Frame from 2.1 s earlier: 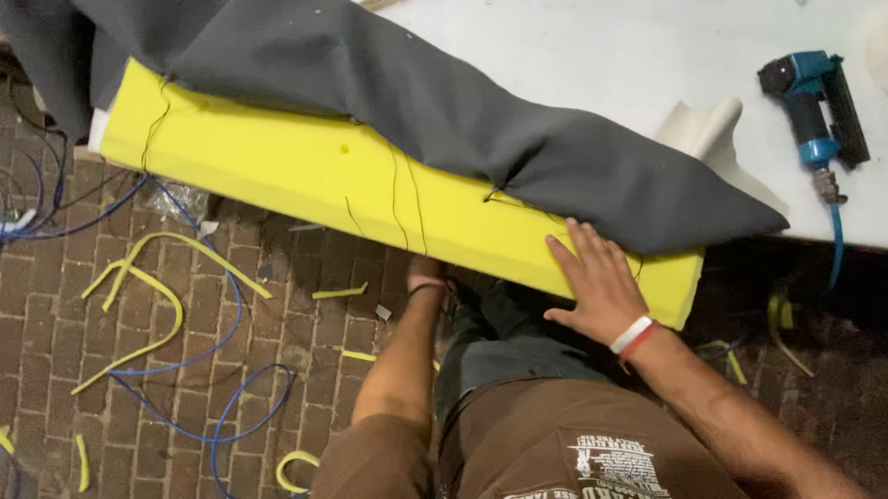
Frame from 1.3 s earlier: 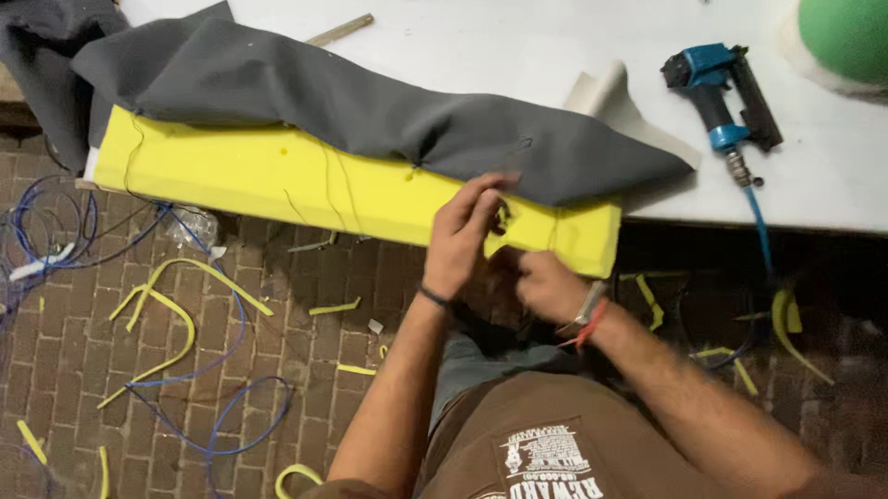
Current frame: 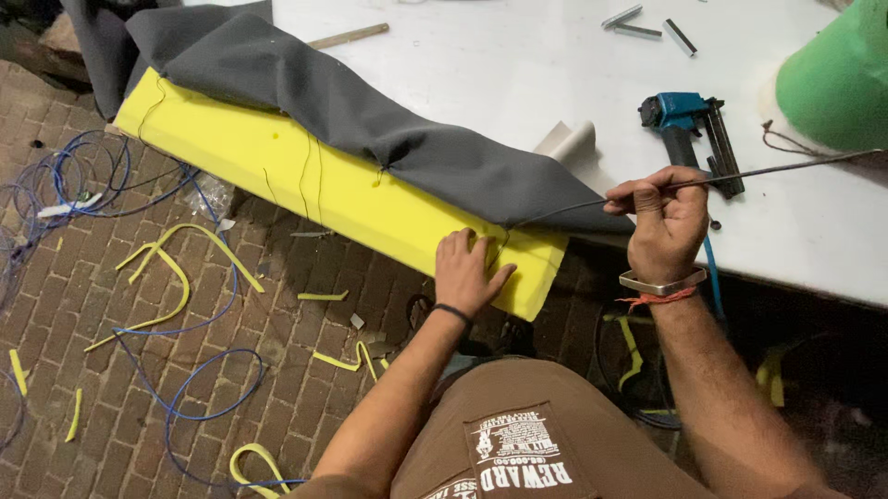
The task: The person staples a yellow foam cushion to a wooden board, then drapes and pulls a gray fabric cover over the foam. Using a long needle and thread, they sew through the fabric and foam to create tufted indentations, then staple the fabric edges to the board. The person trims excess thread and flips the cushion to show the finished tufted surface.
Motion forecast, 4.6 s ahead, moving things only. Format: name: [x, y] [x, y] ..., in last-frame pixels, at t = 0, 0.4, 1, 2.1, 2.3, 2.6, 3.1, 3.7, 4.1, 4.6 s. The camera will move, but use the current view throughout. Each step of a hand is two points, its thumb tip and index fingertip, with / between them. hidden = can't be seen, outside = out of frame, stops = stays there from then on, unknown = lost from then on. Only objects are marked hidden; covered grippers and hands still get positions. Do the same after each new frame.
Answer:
long upholstery needle: [701, 182] [634, 188] [556, 211] [500, 249] hidden hidden hidden hidden hidden hidden
dark tufting thread: [499, 249] [496, 251] [487, 252] [485, 265] [494, 263] [503, 251] [498, 256] [468, 261] [532, 277] [480, 253]
left hand: [511, 266]/[487, 239] [489, 272]/[482, 275] [449, 285]/[469, 260] [474, 278]/[478, 255] [490, 272]/[490, 250] [501, 256]/[496, 244] [480, 254]/[484, 247] [438, 247]/[444, 242] [439, 353]/[436, 350] [503, 295]/[500, 286]
right hand: [644, 178]/[654, 177] [562, 194]/[569, 193] [516, 214]/[516, 206] [500, 246]/[500, 242] [501, 248]/[500, 243] [511, 250]/[517, 240] [499, 255]/[501, 241] [470, 278]/[468, 249] [561, 296]/[568, 277] [649, 323]/[674, 300]

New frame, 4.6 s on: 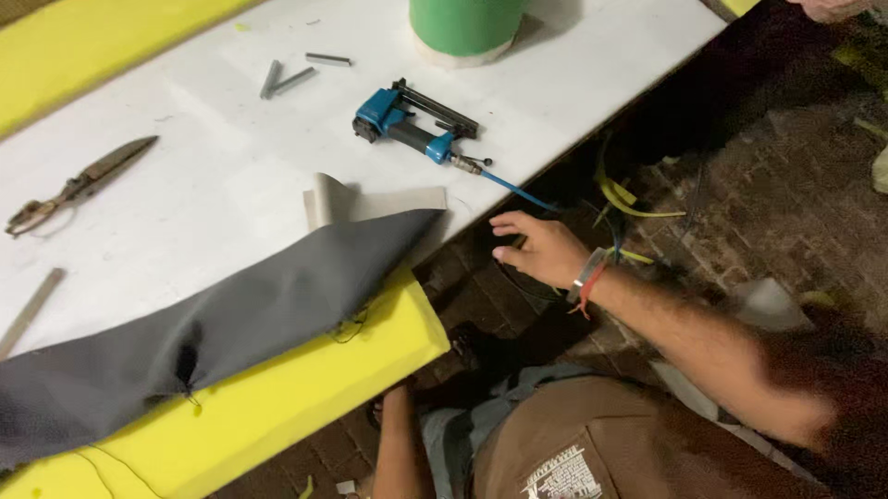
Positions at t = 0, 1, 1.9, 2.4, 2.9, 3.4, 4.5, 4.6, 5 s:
yellow foam-padded wooden board: [194, 432] [98, 465] [150, 413] [65, 484] outside outside outside outside outside
long upholstery needle: hidden outside [63, 259] outside outside outside outside outside [85, 383]
left hand: [403, 331]/[395, 327] outside [131, 439]/[135, 441] [173, 469]/[185, 463] [169, 450]/[181, 440] outside outside outside outside
right hand: [495, 252]/[492, 220] [399, 343]/[349, 300] [65, 375]/[65, 366] outside outside outside [22, 411]/[10, 415] [31, 407]/[18, 413] [74, 412]/[73, 417]

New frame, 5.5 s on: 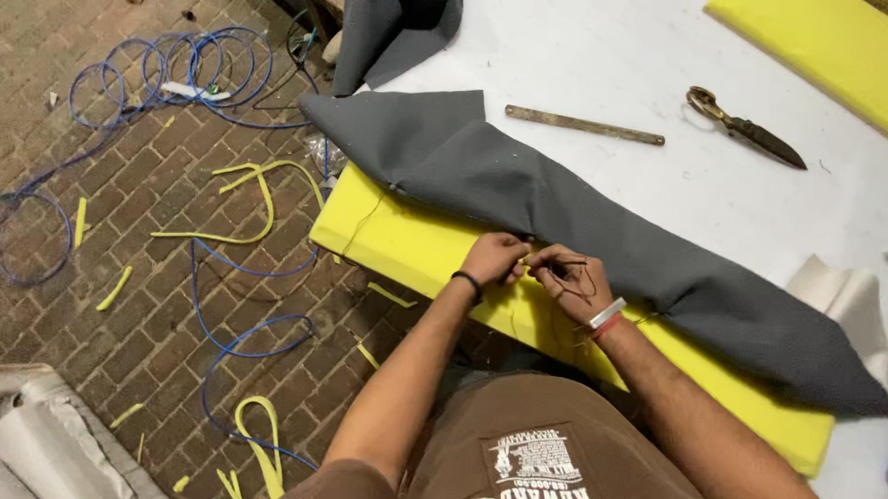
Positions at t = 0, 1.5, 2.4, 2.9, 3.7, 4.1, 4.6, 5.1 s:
long upholstery needle: [555, 263] hidden hidden hidden [408, 264] [513, 87] [499, 107] [418, 150]
dark tufting thread: [533, 256] [523, 246] [485, 254] [517, 249] hidden hidden hidden hidden
dark tufting thread: [364, 219] [364, 219] [364, 219] [364, 219] [364, 219] [364, 219] [376, 202] [363, 191]
left hand: [527, 246]/[527, 252] [479, 228]/[490, 235] [414, 296]/[423, 302] [508, 293]/[510, 294] [414, 276]/[415, 263] [373, 223]/[369, 215] [393, 225]/[386, 220] [390, 211]/[385, 205]
right hand: [542, 267]/[536, 260] [539, 250]/[530, 244] [534, 274]/[541, 268] [656, 359]/[666, 361] [467, 308]/[456, 293] [488, 146]/[476, 166] [454, 142]/[460, 133] [412, 170]/[409, 163]

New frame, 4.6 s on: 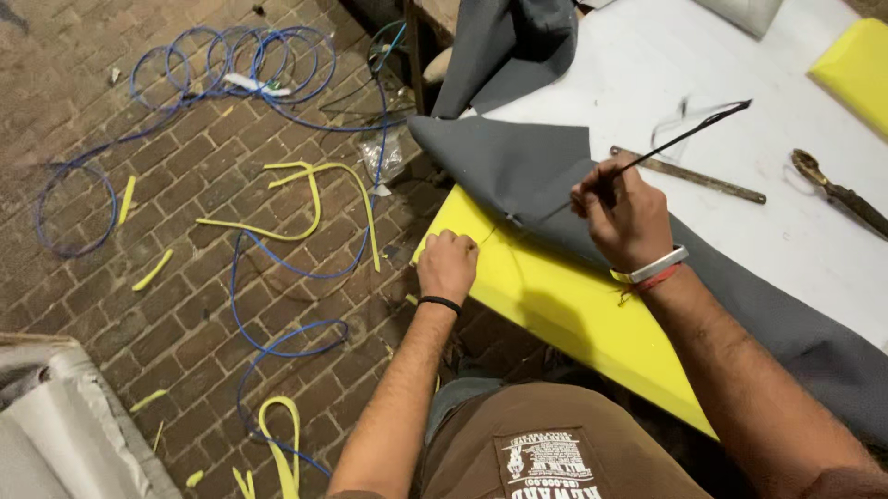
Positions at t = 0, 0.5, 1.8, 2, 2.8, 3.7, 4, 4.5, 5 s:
long upholstery needle: [638, 159] [537, 189] hidden hidden hidden hidden hidden hidden hidden
dark tufting thread: [488, 234] [483, 226] [508, 233] [512, 228] [504, 241] [500, 246] [499, 244] [479, 235] [481, 234]
left hand: [476, 252]/[468, 246] [477, 239]/[472, 232] [511, 239]/[513, 225] [515, 235]/[516, 227] [510, 246]/[505, 241] [507, 252]/[505, 245] [505, 249]/[506, 242] [468, 233]/[483, 232] [449, 244]/[462, 245]
right hand: [581, 186]/[590, 179] [526, 207]/[527, 200] [522, 234]/[517, 223] [528, 228]/[522, 221] [516, 231]/[513, 236] [529, 223]/[519, 231] [503, 255]/[502, 243] [508, 244]/[505, 241] [514, 239]/[517, 247]

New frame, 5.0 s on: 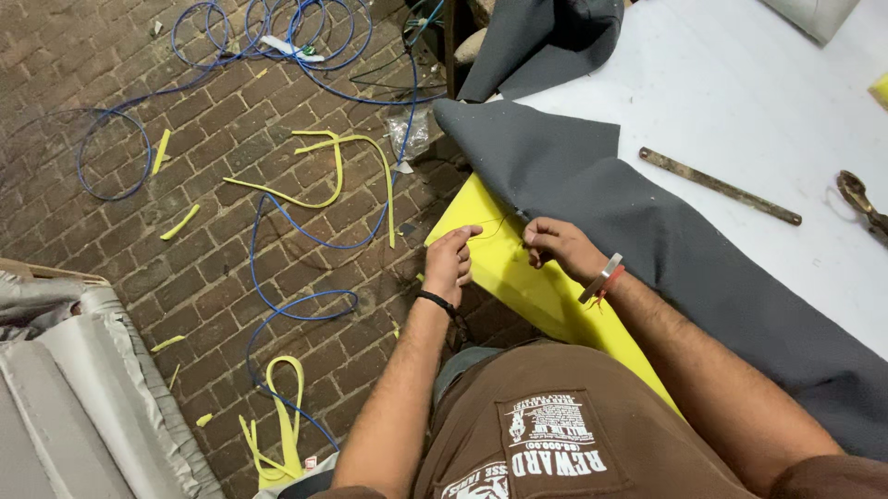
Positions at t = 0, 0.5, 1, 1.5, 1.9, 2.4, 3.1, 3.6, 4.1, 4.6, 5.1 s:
yellow foam-padded wooden board: [597, 330] [597, 330] [597, 330] [597, 330] [597, 330] [597, 330] [718, 379] [774, 408] [776, 434] [731, 435] [771, 428]
gray fabric cover: [673, 261] [673, 261] [673, 261] [673, 261] [673, 261] [673, 261] [733, 294] [784, 336] [790, 360] [752, 356] [770, 338]
long upholstery needle: hidden hidden hidden hidden hidden hidden hidden [728, 161] [799, 181] stops
dark tufting thread: [497, 229] [508, 242] [511, 241] [506, 245] [556, 268] [531, 237] hidden hidden hidden hidden hidden
left hand: [464, 234]/[477, 237] [495, 231]/[505, 239] [497, 244]/[501, 246] [485, 261]/[501, 260] [434, 274]/[432, 272] [530, 273]/[531, 268] [406, 229]/[413, 214] [726, 164]/[750, 159] [632, 339]/[669, 325] [609, 359]/[643, 343] [641, 385]/[692, 369]
right hand: [530, 237]/[532, 245] [524, 238]/[525, 244] [527, 244]/[529, 243] [512, 255]/[496, 236] [591, 315]/[598, 316] [644, 287]/[644, 267] [616, 292]/[628, 253] [761, 404]/[782, 380] [759, 422]/[753, 411] [744, 429]/[744, 419] [708, 431]/[736, 393]

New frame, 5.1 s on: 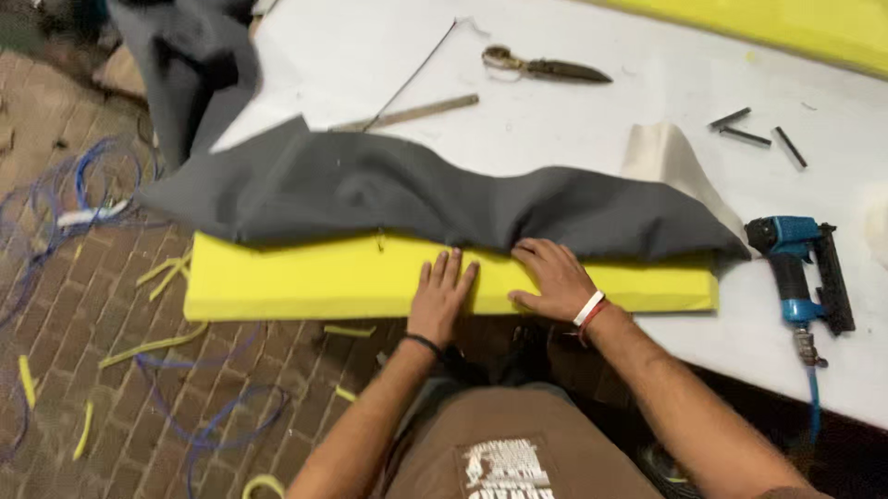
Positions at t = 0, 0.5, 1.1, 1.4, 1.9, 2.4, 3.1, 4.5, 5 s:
yellow foam-padded wooden board: [455, 270] [457, 199] [461, 177] [466, 193] [484, 154] [472, 126] [441, 120] [523, 123] [534, 155]
gray fabric cover: [444, 201] [436, 154] [436, 139] [445, 143] [389, 102] [385, 76] [385, 82] [532, 62] [523, 106]
blue pneumatic staple gun: [801, 270] [801, 270] [801, 270] [801, 270] [801, 270] [784, 282] [538, 171] [736, 261] [736, 261]
dark tufting thread: hidden [507, 232] [507, 232] [534, 221] [492, 140] [505, 122] [516, 122] [520, 145] hidden
left hand: [457, 295]/[474, 256] [481, 255]/[481, 233] [506, 277]/[502, 272] [518, 238]/[521, 235] [478, 66]/[483, 91] [501, 29]/[502, 56] [522, 57]/[517, 76] [513, 111]/[503, 135] [606, 248]/[576, 225]
right hand: [517, 295]/[517, 251] [530, 229]/[501, 178] [536, 199]/[507, 179] [532, 214]/[503, 194] [715, 269]/[764, 252] [750, 274]/[776, 284] [531, 205]/[550, 193] [729, 207]/[757, 173] [686, 194]/[672, 150]

